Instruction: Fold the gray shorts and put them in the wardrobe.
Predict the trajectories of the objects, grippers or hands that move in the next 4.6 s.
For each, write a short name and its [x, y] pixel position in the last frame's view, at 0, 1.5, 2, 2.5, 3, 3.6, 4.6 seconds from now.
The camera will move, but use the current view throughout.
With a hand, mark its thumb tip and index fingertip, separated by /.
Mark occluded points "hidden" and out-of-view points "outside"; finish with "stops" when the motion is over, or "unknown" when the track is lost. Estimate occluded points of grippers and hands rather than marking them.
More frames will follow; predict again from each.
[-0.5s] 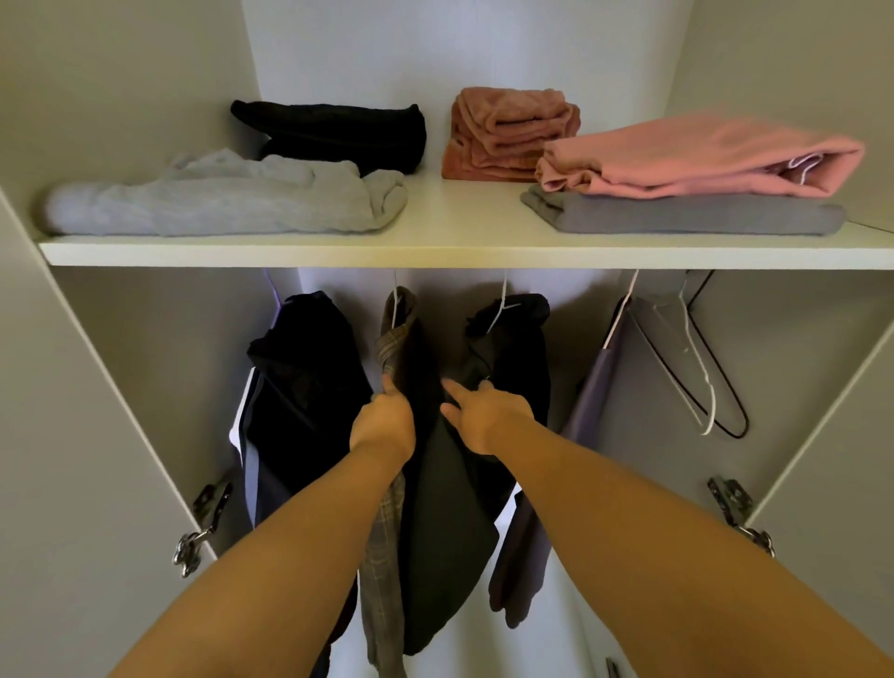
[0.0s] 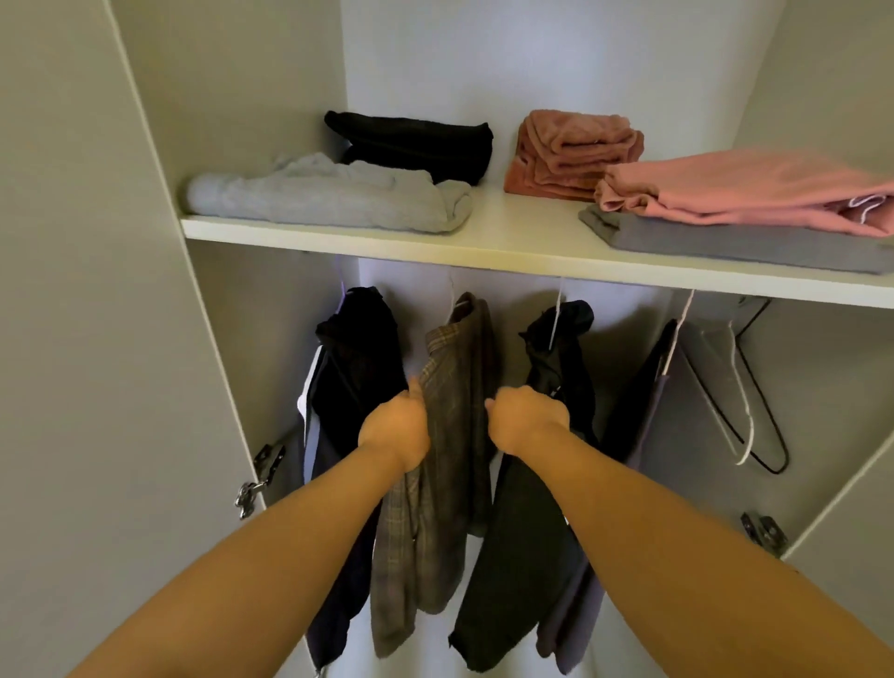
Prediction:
white wardrobe door with black knob: [91, 363] [135, 326] [345, 222] [280, 193] [444, 214] stops
white wardrobe door with black knob: [859, 552] [859, 552] [859, 552] [859, 552] [859, 552] outside [885, 279]
left hand: [416, 420]/[413, 368] [170, 653]/[18, 484] [527, 314]/[507, 243] [538, 308]/[527, 227] outside outside [482, 325]/[517, 238]
right hand: [496, 411]/[500, 411] [258, 420]/[237, 519] [597, 329]/[582, 359] [623, 318]/[604, 330] unknown

